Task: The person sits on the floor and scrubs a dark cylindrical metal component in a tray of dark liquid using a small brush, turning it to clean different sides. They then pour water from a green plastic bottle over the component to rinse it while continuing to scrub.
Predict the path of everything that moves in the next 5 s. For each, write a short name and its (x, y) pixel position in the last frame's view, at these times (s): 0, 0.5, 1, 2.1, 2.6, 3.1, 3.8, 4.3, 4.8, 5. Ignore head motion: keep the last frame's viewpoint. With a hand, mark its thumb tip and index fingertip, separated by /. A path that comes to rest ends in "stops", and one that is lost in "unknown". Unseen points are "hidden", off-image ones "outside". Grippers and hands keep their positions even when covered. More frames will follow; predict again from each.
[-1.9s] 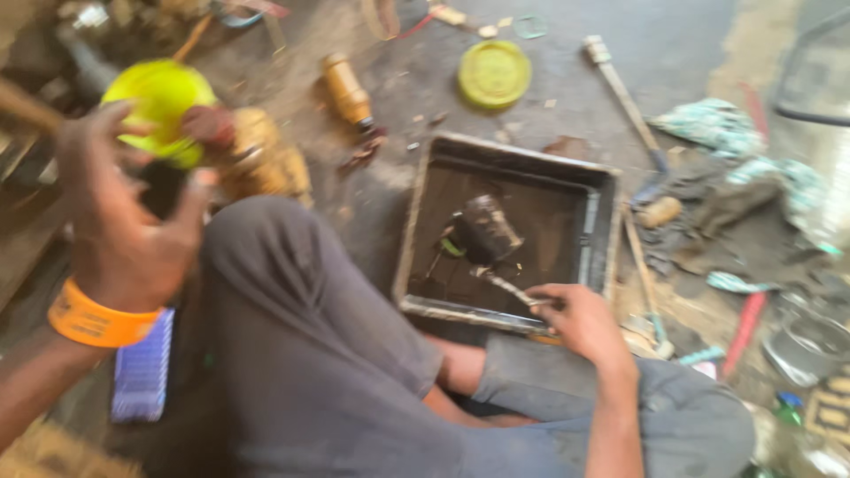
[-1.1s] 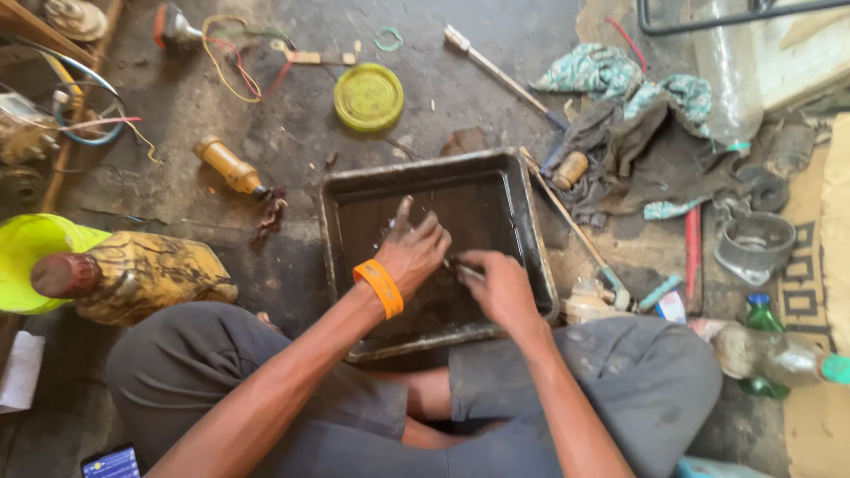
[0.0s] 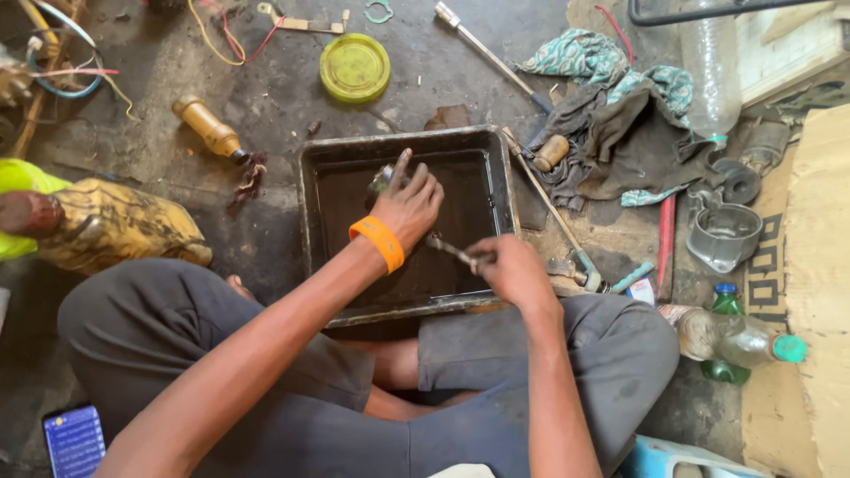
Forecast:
dark metal cylinder with green wire: (396, 194) (391, 200) (401, 196) (386, 199) (384, 202) (386, 210) (393, 203) (384, 200) (391, 205) (397, 206)
small white toothbrush: (465, 256) (442, 242) (442, 237) (432, 242) (424, 239) (446, 263) (426, 255) (433, 248) (420, 250) (455, 268)
left hand: (425, 205)/(431, 182) (424, 205)/(418, 194) (400, 252)/(364, 204) (392, 233)/(351, 190) (390, 232)/(348, 194) (399, 241)/(354, 192) (399, 241)/(356, 185) (394, 231)/(347, 183) (400, 239)/(356, 184) (404, 247)/(364, 182)
right hand: (482, 270)/(470, 254) (439, 241)/(434, 218) (441, 244)/(439, 224) (432, 241)/(428, 225) (426, 243)/(413, 232) (460, 271)/(448, 256) (429, 259)/(419, 238) (448, 262)/(433, 241) (419, 254)/(412, 234) (474, 279)/(459, 262)

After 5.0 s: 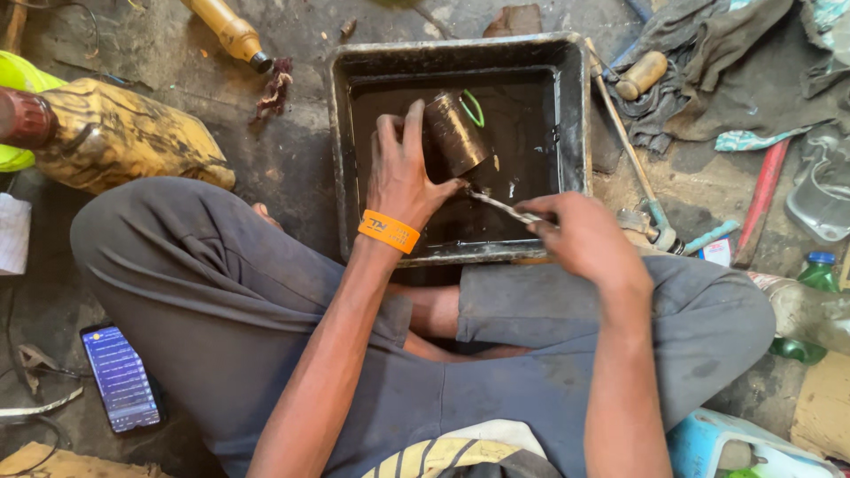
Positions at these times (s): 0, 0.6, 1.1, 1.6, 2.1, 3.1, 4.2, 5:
dark metal cylinder with green wire: (453, 134) (458, 138) (448, 129) (453, 139) (441, 158) (417, 174) (437, 157) (448, 163)
small white toothbrush: (515, 214) (490, 202) (498, 182) (518, 204) (525, 214) (490, 226) (508, 219) (490, 180)
left hand: (456, 184)/(417, 102) (464, 173)/(418, 114) (459, 152)/(399, 123) (462, 177)/(422, 131) (443, 198)/(395, 133) (435, 211)/(383, 141) (454, 185)/(397, 131) (465, 198)/(420, 129)
right hand: (536, 227)/(520, 207) (493, 214)/(485, 184) (498, 183)/(495, 154) (530, 223)/(520, 201) (537, 230)/(525, 208) (503, 239)/(494, 218) (523, 232)/(520, 212) (494, 195)/(490, 164)

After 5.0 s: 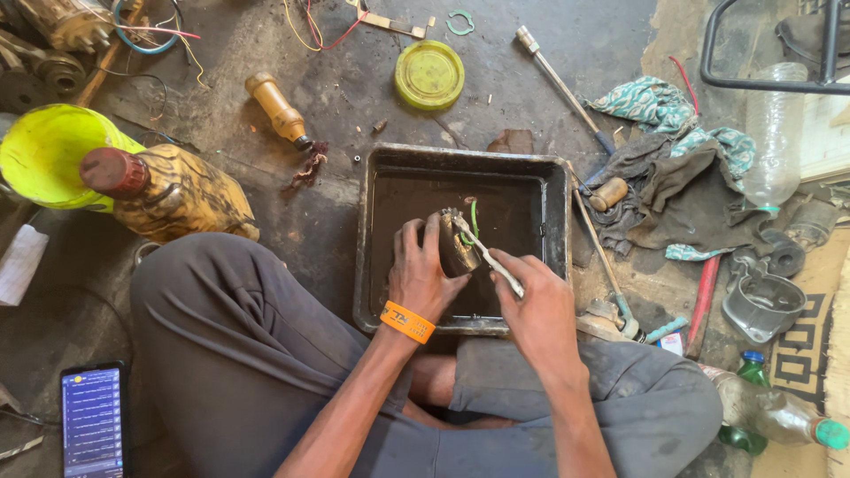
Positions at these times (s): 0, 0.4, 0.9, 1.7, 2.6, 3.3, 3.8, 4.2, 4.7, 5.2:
small white toothbrush: (494, 263) (488, 252) (482, 246) (504, 267) (512, 257) (491, 254) (507, 285) (503, 310) (524, 284) (501, 286)
left hand: (466, 274)/(435, 213) (467, 276)/(436, 213) (466, 276)/(435, 213) (474, 291)/(466, 232) (469, 273)/(431, 209) (454, 275)/(424, 222) (447, 292)/(402, 218) (445, 276)/(433, 210) (455, 281)/(432, 211) (469, 276)/(447, 222)
right hand: (497, 276)/(495, 250) (492, 266)/(488, 240) (489, 261)/(484, 233) (512, 293)/(511, 263) (525, 283)/(519, 253) (503, 282)/(496, 248) (522, 309)/(506, 276) (523, 325)/(508, 302) (535, 300)/(530, 276) (519, 306)/(509, 281)

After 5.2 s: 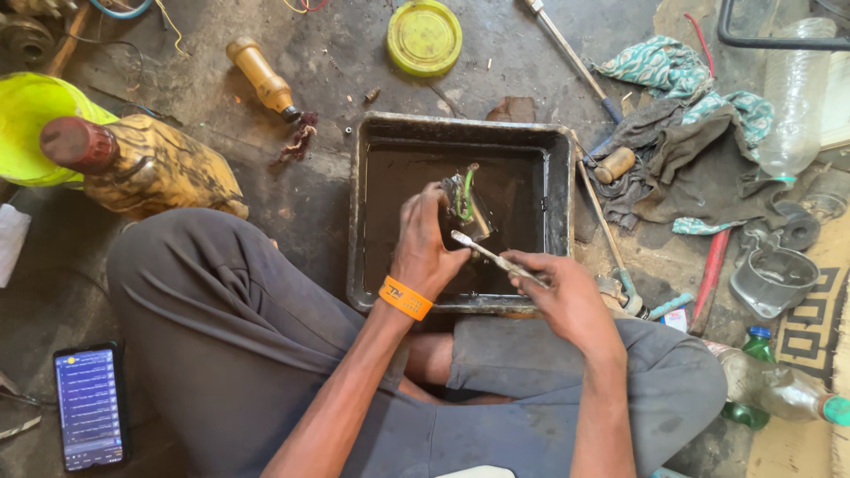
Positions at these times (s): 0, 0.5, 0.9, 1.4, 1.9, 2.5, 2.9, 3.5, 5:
dark metal cylinder with green wire: (460, 212) (453, 224) (449, 224) (448, 226) (447, 226) (466, 223) (475, 219) (448, 230) (463, 223)
small white toothbrush: (499, 260) (515, 258) (494, 255) (482, 238) (483, 234) (510, 286) (509, 284) (519, 286) (488, 272)
left hand: (466, 251)/(443, 194) (448, 260)/(423, 188) (435, 263)/(408, 183) (431, 263)/(402, 186) (446, 263)/(410, 192) (465, 257)/(436, 197) (463, 268)/(446, 193) (449, 271)/(401, 210) (461, 260)/(434, 198)
right hand: (517, 280)/(508, 255) (529, 276)/(525, 255) (508, 269)/(503, 259) (500, 261)/(494, 237) (493, 254)/(488, 232) (521, 299)/(523, 293) (519, 297)/(519, 284) (531, 298)/(535, 286) (485, 272)/(480, 282)

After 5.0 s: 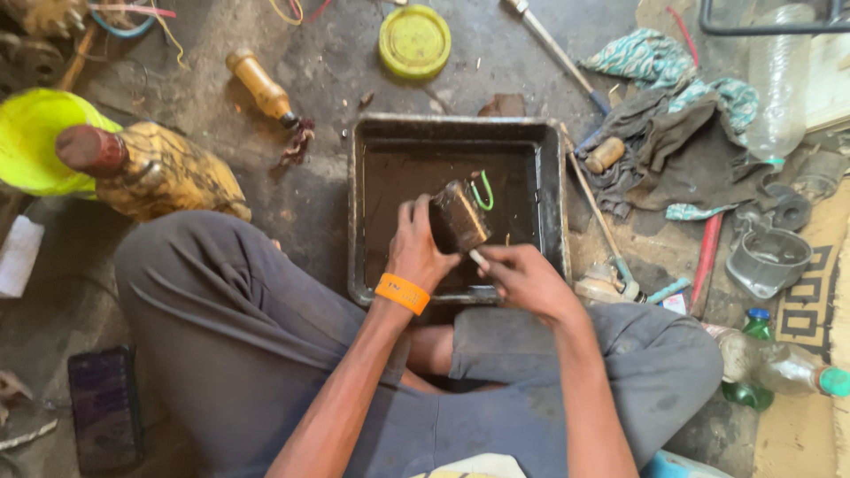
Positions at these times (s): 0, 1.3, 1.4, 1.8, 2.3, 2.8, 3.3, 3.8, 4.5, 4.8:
dark metal cylinder with green wire: (458, 218) (430, 197) (431, 194) (436, 196) (429, 206) (442, 198) (449, 181) (451, 178) (452, 184) (456, 183)
small white toothbrush: (485, 264) (498, 260) (485, 259) (501, 271) (478, 251) (474, 255) (504, 242) (484, 238) (478, 247) (490, 267)
left hand: (458, 254)/(428, 195) (497, 226)/(507, 201) (485, 214)/(489, 195) (484, 231)/(474, 206) (459, 219)/(452, 176) (454, 219)/(450, 179) (462, 200)/(459, 164) (465, 191)/(456, 158) (471, 202)/(465, 167) (470, 203)/(463, 171)
right hand: (482, 264)/(477, 275) (489, 265)/(493, 252) (489, 263)/(488, 250) (507, 278)/(504, 265) (484, 264)/(474, 243) (487, 280)/(484, 260) (510, 259)/(500, 236) (494, 258)/(491, 236) (490, 259)/(484, 243) (495, 281)/(491, 260)

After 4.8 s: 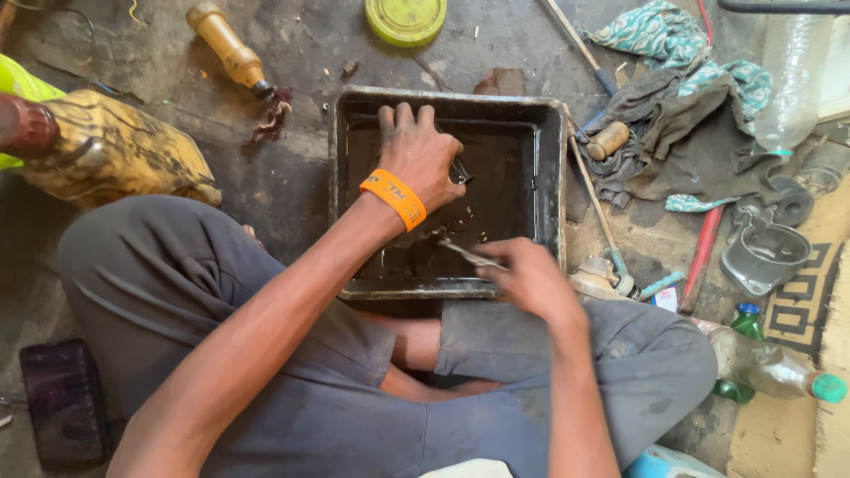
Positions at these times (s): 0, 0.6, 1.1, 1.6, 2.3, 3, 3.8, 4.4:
dark metal cylinder with green wire: (445, 167) (446, 167) (443, 174) (428, 175) (441, 169) (426, 172) (441, 170) (445, 202)
small white toothbrush: (478, 260) (473, 231) (493, 258) (483, 265) (494, 267) (506, 278) (506, 278) (492, 243)
left hand: (459, 191)/(454, 155) (462, 192)/(457, 156) (489, 180)/(468, 132) (411, 184)/(345, 156) (426, 199)/(384, 181) (415, 197)/(387, 169) (419, 196)/(397, 174) (447, 206)/(442, 138)
right hand: (483, 274)/(480, 251) (472, 240)/(469, 218) (493, 272)/(489, 244) (485, 289)/(498, 271) (493, 274)/(503, 250) (427, 198)/(475, 144) (452, 192)/(491, 144) (499, 255)/(495, 236)

